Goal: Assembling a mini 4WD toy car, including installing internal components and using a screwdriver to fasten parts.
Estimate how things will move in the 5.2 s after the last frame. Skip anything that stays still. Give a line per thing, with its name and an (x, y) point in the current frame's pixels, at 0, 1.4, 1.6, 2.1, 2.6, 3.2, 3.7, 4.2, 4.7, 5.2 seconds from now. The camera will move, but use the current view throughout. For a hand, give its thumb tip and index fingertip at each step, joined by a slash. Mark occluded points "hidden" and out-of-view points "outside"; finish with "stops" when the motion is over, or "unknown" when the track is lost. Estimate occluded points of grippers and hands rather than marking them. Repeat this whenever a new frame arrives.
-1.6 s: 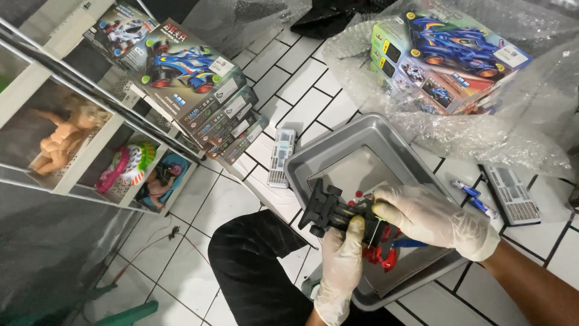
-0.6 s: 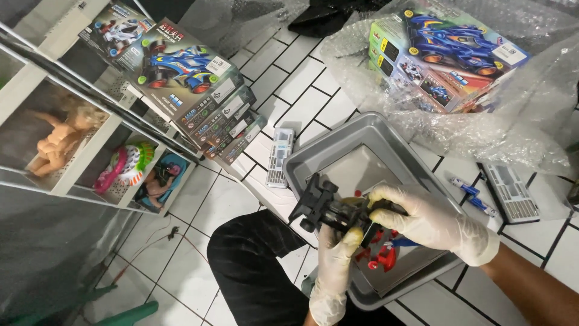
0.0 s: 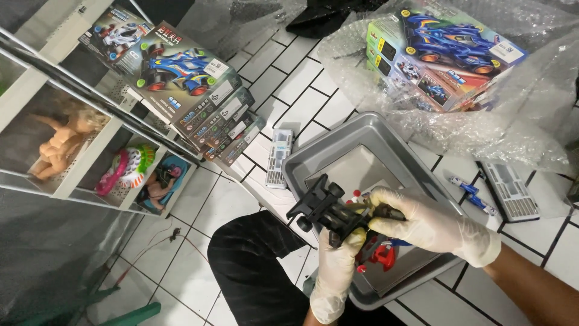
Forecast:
black toy car chassis: (337, 216) (330, 214) (334, 215) (332, 216) (330, 215) (322, 222) (329, 216) (326, 218) (339, 208) (345, 196)
metal axle with black wheel: hidden (358, 236) (361, 235) (362, 227) (363, 220) (367, 219) (370, 217) (371, 212) (372, 207) (379, 202)
left hand: (361, 239)/(361, 208) (351, 227)/(354, 208) (353, 229)/(360, 214) (348, 230)/(356, 214) (348, 228)/(354, 210) (341, 233)/(344, 214) (347, 226)/(356, 212) (344, 228)/(354, 214) (362, 216)/(358, 200) (363, 210)/(348, 184)
right hand: (376, 228)/(373, 215) (367, 222)/(364, 209) (370, 219)/(365, 210) (375, 215)/(366, 204) (367, 223)/(362, 203) (398, 182)/(389, 181) (385, 214)/(377, 208) (404, 173)/(386, 170) (376, 216)/(370, 202) (391, 211)/(387, 198)

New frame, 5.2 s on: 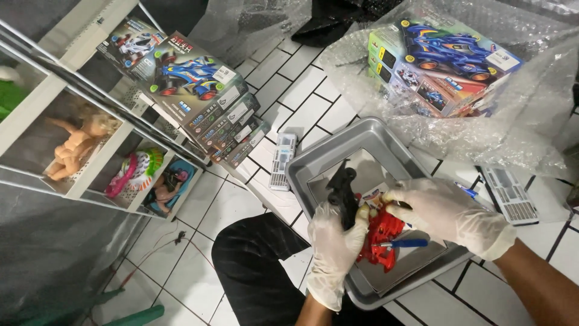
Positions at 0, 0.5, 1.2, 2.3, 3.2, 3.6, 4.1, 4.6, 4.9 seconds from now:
black toy car chassis: (345, 195) (350, 203) (354, 202) (339, 191) stops
metal axle with black wheel: (380, 203) (385, 205) (375, 196) (360, 212) (365, 207) (369, 198) (364, 201) (359, 205) (356, 207)
left hand: (363, 209)/(348, 184) (364, 213)/(359, 206) (333, 205)/(319, 196) (360, 222)/(356, 215) (367, 218)/(366, 213) (356, 226)/(361, 199) (357, 211)/(353, 188) (355, 213)/(359, 194) (363, 219)/(361, 211)
right hand: (391, 211)/(388, 199) (382, 216)/(375, 207) (374, 206)/(373, 199) (370, 224)/(365, 202) (377, 214)/(370, 198) (402, 208)/(391, 189) (373, 220)/(354, 202) (374, 220)/(361, 200) (377, 214)/(368, 196)

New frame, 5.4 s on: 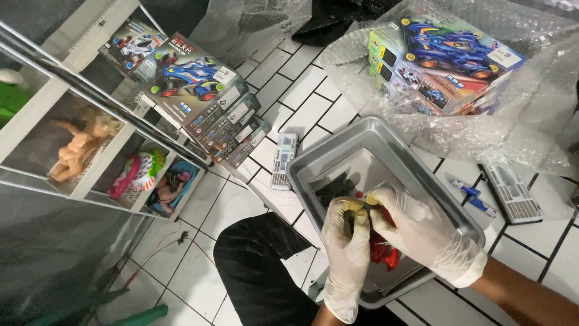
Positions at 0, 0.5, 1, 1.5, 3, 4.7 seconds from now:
small black wheel: (369, 207) (369, 208) (371, 210) (376, 210) (362, 190) (362, 190)
left hand: (366, 216)/(364, 213) (371, 220)/(366, 213) (369, 224)/(364, 212) (371, 224)/(369, 213) (376, 218)/(371, 206) (247, 228)/(271, 225)
right hand: (378, 216)/(373, 198) (380, 217)/(373, 200) (380, 219)/(372, 200) (385, 212)/(380, 194) (376, 225)/(364, 193) (429, 264)/(425, 262)

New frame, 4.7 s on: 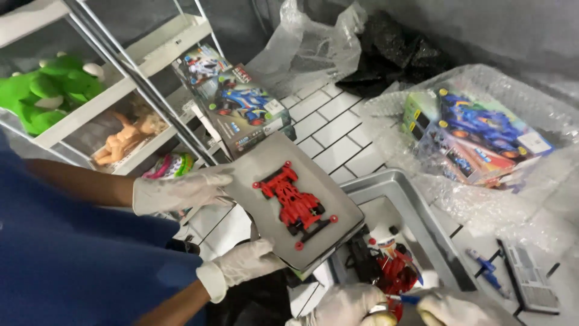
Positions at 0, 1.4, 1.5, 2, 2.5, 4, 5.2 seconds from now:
black toy car chassis: (365, 263) (365, 263) (365, 263) (365, 263) (365, 263) (355, 245) (354, 224)
open cardboard box with red toy car: (291, 201) (367, 153) (381, 150) (466, 113) (358, 94) (342, 127) (342, 127)
left hand: (266, 239)/(289, 241) (364, 274)/(367, 254) (362, 269)/(369, 247) (362, 258)/(365, 244) (340, 254)/(336, 233) (341, 241)/(332, 230) (340, 215)/(339, 208)
right hand: (441, 313)/(437, 311) (427, 157)/(419, 144) (441, 159)/(434, 145) (558, 126)/(547, 111) (418, 102)/(411, 96) (376, 223)/(355, 207) (397, 242)/(399, 226)

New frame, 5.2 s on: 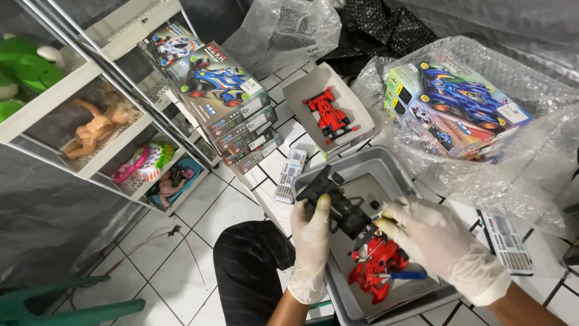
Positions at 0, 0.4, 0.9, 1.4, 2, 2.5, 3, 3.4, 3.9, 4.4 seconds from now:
black toy car chassis: (344, 210) (342, 211) (343, 217) (334, 219) (331, 203) (335, 205) (336, 207) (325, 205) (325, 209) (359, 234)
left hand: (327, 203)/(326, 196) (329, 212)/(323, 192) (338, 225)/(325, 203) (323, 208)/(319, 198) (321, 197)/(315, 186) (325, 199)/(315, 187) (321, 203)/(317, 192) (314, 202)/(311, 191) (316, 204)/(313, 191) (353, 227)/(352, 216)
right hand: (385, 227)/(386, 210) (388, 210)/(398, 200) (388, 209)/(394, 204) (382, 231)/(371, 226) (361, 243)/(362, 233) (387, 232)/(384, 229) (379, 225)/(372, 208) (375, 231)/(365, 217) (372, 254)/(365, 235) (374, 224)/(370, 206)

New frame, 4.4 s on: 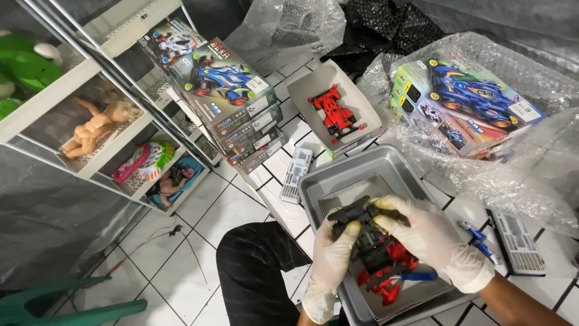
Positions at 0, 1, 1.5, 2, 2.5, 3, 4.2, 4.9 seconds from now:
black toy car chassis: (368, 237) (389, 244) (385, 246) (391, 234) stops
metal axle with black wheel: (351, 217) (355, 232) (357, 227) (360, 221) (342, 220) (358, 226) (368, 260) (346, 246)
left hand: (359, 228)/(357, 217) (365, 242)/(362, 240) (342, 249)/(338, 240) (361, 234)/(358, 223) (322, 220)/(338, 209) (361, 237)/(356, 208) (386, 263)/(361, 262) (361, 250)/(354, 230)
right hand: (380, 225)/(376, 207) (372, 238)/(374, 227) (404, 204)/(400, 200) (390, 222)/(381, 211) (396, 218)/(391, 208) (376, 232)/(362, 217) (384, 256)/(377, 249) (396, 225)/(375, 198)

